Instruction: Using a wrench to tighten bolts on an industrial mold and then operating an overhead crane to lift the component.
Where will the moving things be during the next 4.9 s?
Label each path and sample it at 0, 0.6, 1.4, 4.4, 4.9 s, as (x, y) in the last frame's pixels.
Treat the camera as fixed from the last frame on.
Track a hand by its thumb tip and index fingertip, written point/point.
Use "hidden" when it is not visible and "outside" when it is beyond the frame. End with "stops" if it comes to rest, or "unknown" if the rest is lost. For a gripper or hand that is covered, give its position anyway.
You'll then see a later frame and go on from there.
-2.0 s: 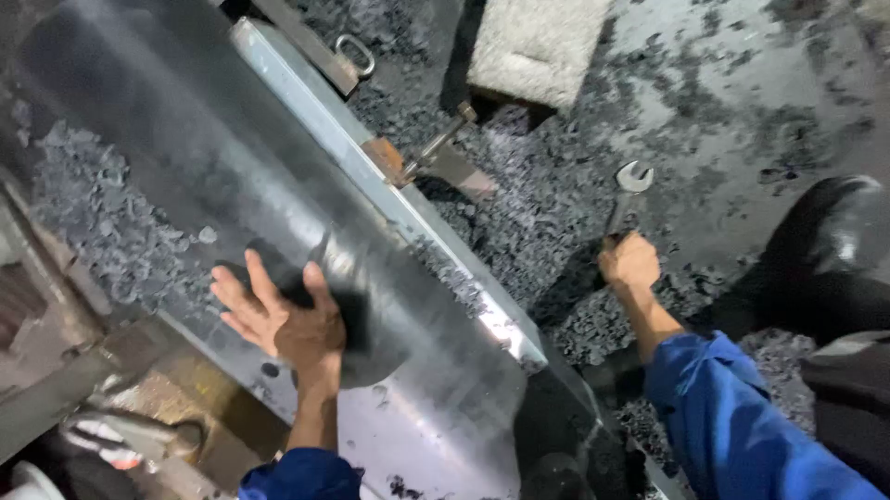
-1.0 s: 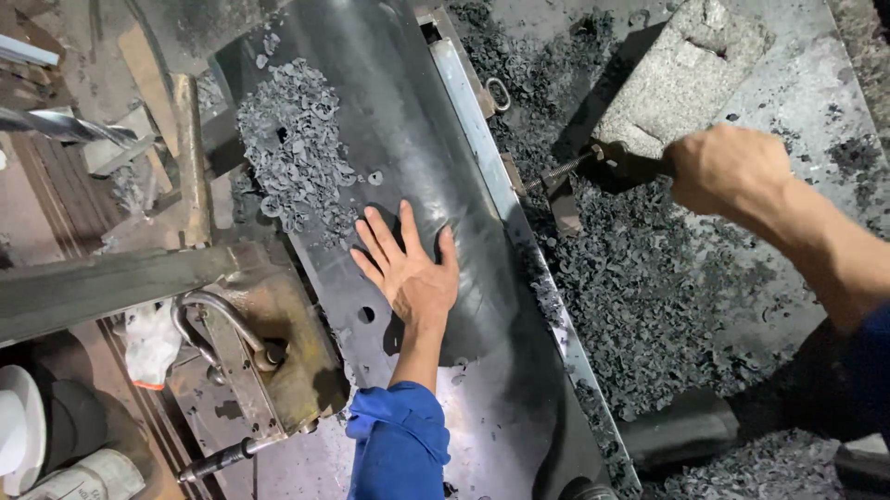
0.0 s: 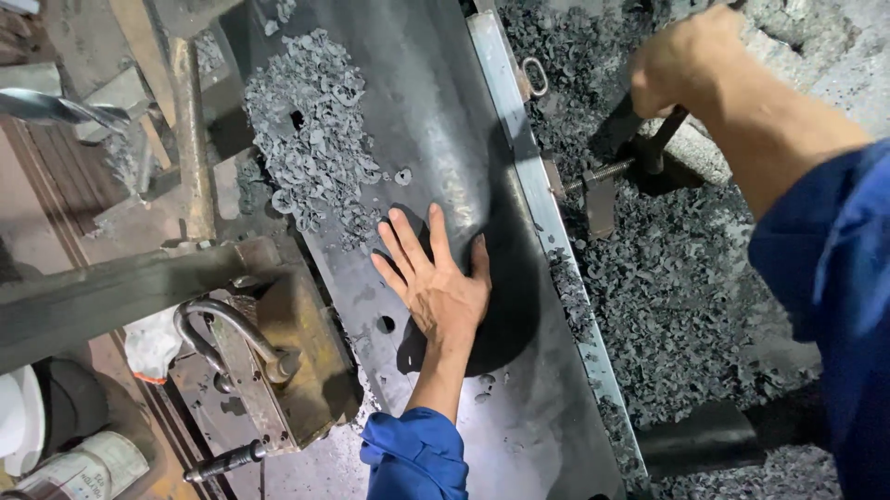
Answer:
steel open-end wrench: (673, 122) (654, 201) (711, 212) (724, 381) (707, 181)
left hand: (478, 239)/(431, 205) (473, 229)/(426, 198) (476, 236)/(429, 202) (441, 195)/(389, 162) (427, 173)/(367, 145)
right hand: (668, 101)/(669, 97) (658, 237)/(670, 234) (741, 224)/(753, 226) (773, 423)/(773, 409) (746, 201)/(754, 195)

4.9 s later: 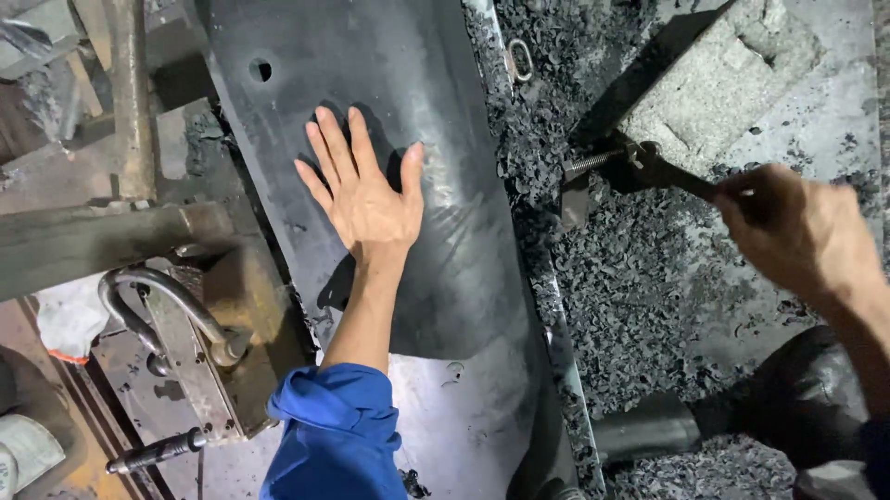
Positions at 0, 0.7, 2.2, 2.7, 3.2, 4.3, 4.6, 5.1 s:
steel open-end wrench: (691, 182) (676, 154) (626, 262) stops
right hand: (730, 204)/(736, 199) (707, 142)/(722, 150) (630, 142)/(623, 138) unknown

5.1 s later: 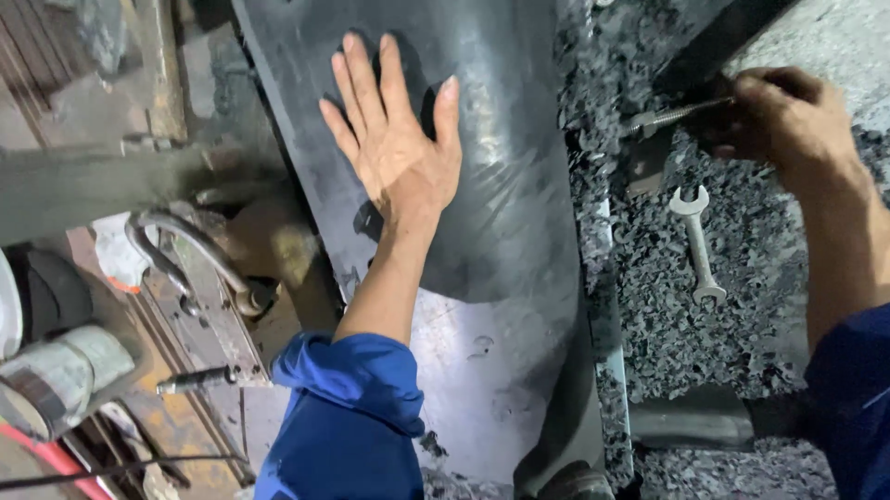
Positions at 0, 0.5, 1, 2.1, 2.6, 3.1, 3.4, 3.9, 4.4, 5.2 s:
steel open-end wrench: (698, 246) (698, 246) (698, 246) (698, 246) (698, 246) (704, 238) (714, 296) outside outside outside
long hex-head clamp bolt: (679, 112) (680, 108) (681, 112) (707, 99) (707, 99) (707, 99) hidden hidden hidden hidden
left hand: (451, 86)/(382, 37) (448, 83)/(383, 35) (449, 82)/(381, 33) (457, 82)/(389, 33) (452, 77)/(386, 30) (448, 102)/(397, 57) (431, 99)/(388, 57) (516, 359)/(481, 318) (541, 412)/(512, 373) (531, 425)/(513, 387)
right hand: (742, 92)/(731, 82) (745, 82)/(737, 72) (748, 89)/(766, 89) (566, 48)/(563, 35) (657, 468)/(648, 442) (689, 275)/(709, 265) (707, 330)/(705, 323) outside outside outside

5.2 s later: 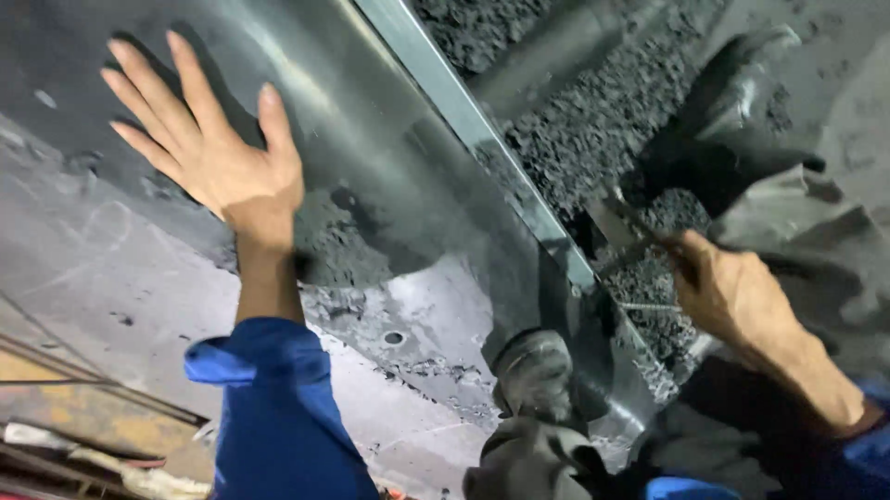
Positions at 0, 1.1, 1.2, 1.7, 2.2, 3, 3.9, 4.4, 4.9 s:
steel open-end wrench: (651, 233) (715, 287) (699, 276) (770, 262) (735, 256) (795, 266) (699, 250) (671, 236) (682, 250)
long hex-head clamp bolt: (626, 257) (637, 268) (633, 268) (644, 255) (622, 258) (635, 256) stops
left hand: (267, 102)/(179, 40) (333, 178)/(269, 141) (333, 178)/(271, 141) (339, 169)/(278, 133) (341, 167)/(279, 134) (334, 173)/(272, 142) (336, 172)/(275, 139) (338, 178)/(279, 146) (334, 181)/(272, 149)
right hand: (677, 270)/(669, 244) (675, 241)/(690, 238) (665, 233)/(680, 233) (707, 276)/(702, 248) (698, 294)/(702, 278) (777, 297)/(763, 263) (681, 221)/(700, 207) (664, 200)/(680, 196) (679, 218)/(705, 213)

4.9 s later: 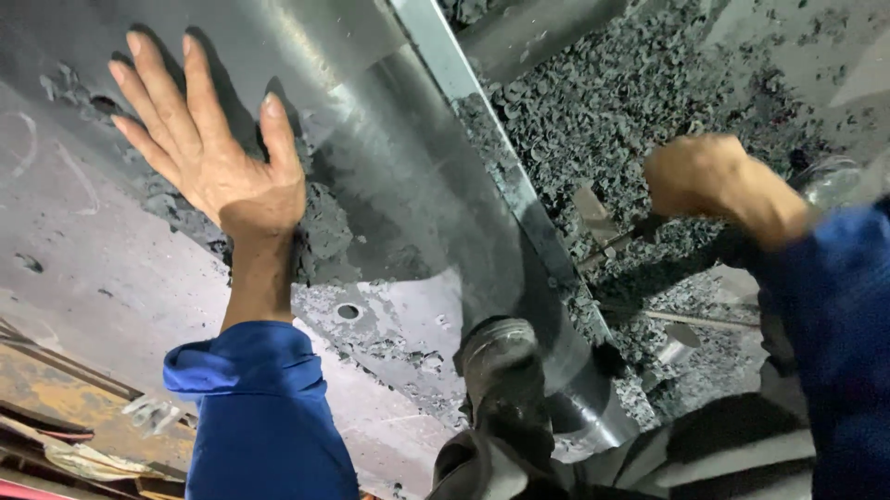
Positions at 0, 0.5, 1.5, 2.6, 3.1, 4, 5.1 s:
steel open-end wrench: (658, 219) (671, 266) (726, 251) (685, 243) (653, 240) (669, 218) (647, 184)
long hex-head clamp bolt: (612, 246) (603, 249) (617, 245) (622, 242) (596, 249) (597, 255) (626, 231)
left hand: (271, 101)/(193, 48) (269, 98)/(197, 40) (270, 104)/(196, 43) (280, 95)/(206, 33) (288, 85)/(210, 40) (278, 92)/(204, 48) (277, 98)/(207, 54)
right hand: (658, 204)/(685, 201) (686, 286)/(699, 282) (756, 260)/(758, 245) (708, 255)/(713, 259) (661, 252)/(664, 235) (710, 193)/(701, 187) (645, 122)/(625, 121)

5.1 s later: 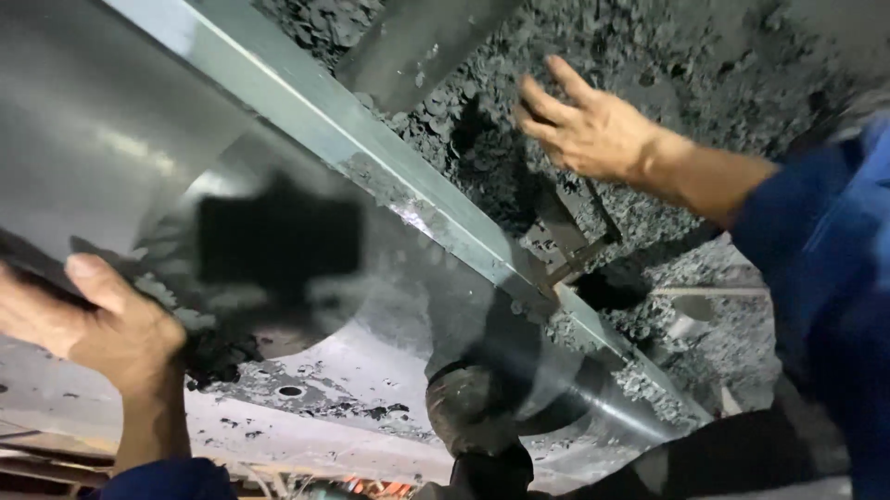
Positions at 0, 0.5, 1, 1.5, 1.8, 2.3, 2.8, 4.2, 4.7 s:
steel open-end wrench: (598, 206) (669, 287) (630, 211) (548, 259) (694, 192) (701, 141) stops
long hex-head clamp bolt: (581, 257) (584, 266) (573, 278) (566, 299) (590, 291) (585, 274) (583, 281) (587, 269) (588, 257)
left hand: (90, 267)/outside (89, 274)/outside (91, 262)/outside (93, 268)/outside (105, 281)/outside (89, 268)/outside (80, 269)/outside (257, 269)/(136, 252) (253, 271)/(138, 253)
right hand: (582, 141)/(559, 140) (717, 350)/(726, 355) (653, 170)/(655, 161) (589, 247)/(578, 214) (682, 280)/(731, 233) (610, 239)/(613, 238) (618, 249)/(611, 245) (616, 229)/(608, 220) (618, 217)/(616, 212)

